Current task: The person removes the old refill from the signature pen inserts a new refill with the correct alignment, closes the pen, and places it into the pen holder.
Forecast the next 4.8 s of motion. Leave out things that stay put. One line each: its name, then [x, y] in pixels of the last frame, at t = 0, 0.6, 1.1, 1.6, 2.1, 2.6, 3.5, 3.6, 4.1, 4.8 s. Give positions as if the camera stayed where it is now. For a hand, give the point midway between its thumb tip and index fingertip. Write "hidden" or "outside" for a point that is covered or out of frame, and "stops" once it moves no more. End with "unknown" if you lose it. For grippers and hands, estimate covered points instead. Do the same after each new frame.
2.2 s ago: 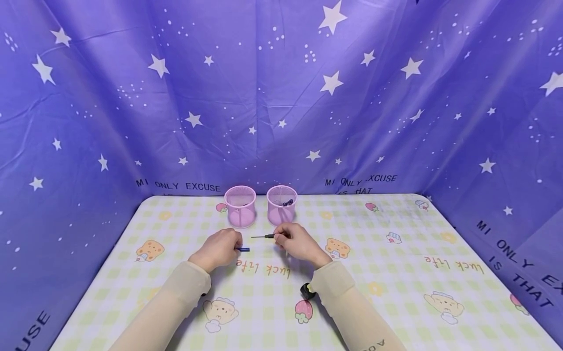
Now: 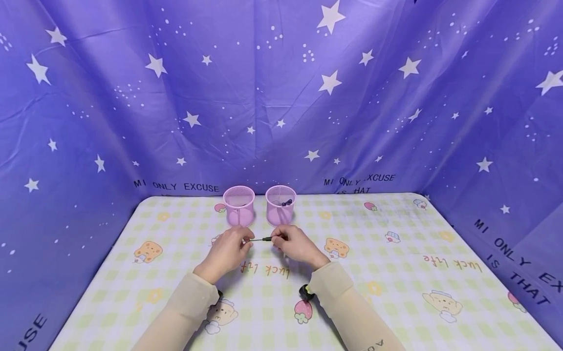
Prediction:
left hand: [259, 243] [259, 244] [259, 245] [260, 246] [262, 248] [264, 248] stops
right hand: [279, 240] [279, 240] [278, 242] [275, 244] [274, 247] stops

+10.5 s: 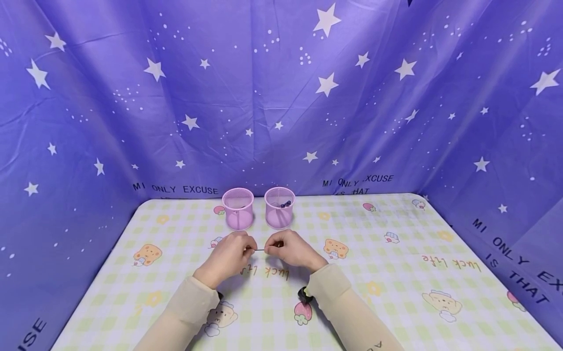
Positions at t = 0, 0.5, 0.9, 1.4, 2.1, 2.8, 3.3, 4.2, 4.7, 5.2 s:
left hand: [261, 252] [259, 252] [258, 252] [256, 251] [255, 251] [255, 250] [254, 250] stops

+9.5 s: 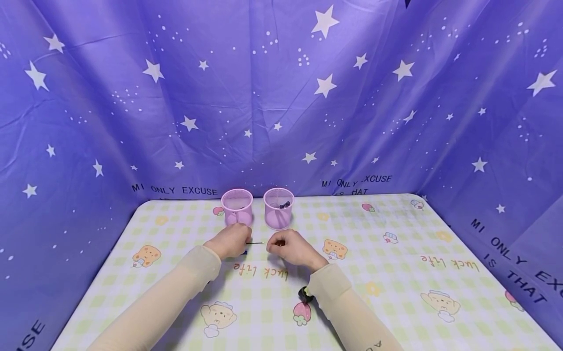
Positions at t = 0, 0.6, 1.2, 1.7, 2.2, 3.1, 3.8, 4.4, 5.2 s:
left hand: [252, 245] [251, 244] [249, 237] [249, 225] [252, 211] [254, 214] [253, 216] [254, 213] [245, 198]

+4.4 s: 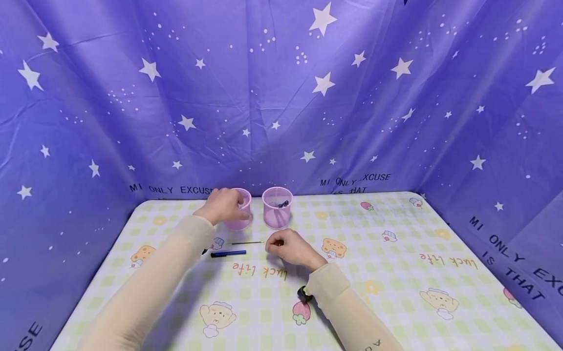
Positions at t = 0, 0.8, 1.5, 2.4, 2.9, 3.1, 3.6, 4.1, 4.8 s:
thin pen refill: [238, 214] [236, 212] [236, 215] [238, 214] [245, 214] [249, 214] [254, 228] [262, 238] [264, 242]
left hand: [253, 212] [244, 197] [248, 199] [254, 198] [256, 200] [257, 205] [263, 220] [271, 229] [275, 235]

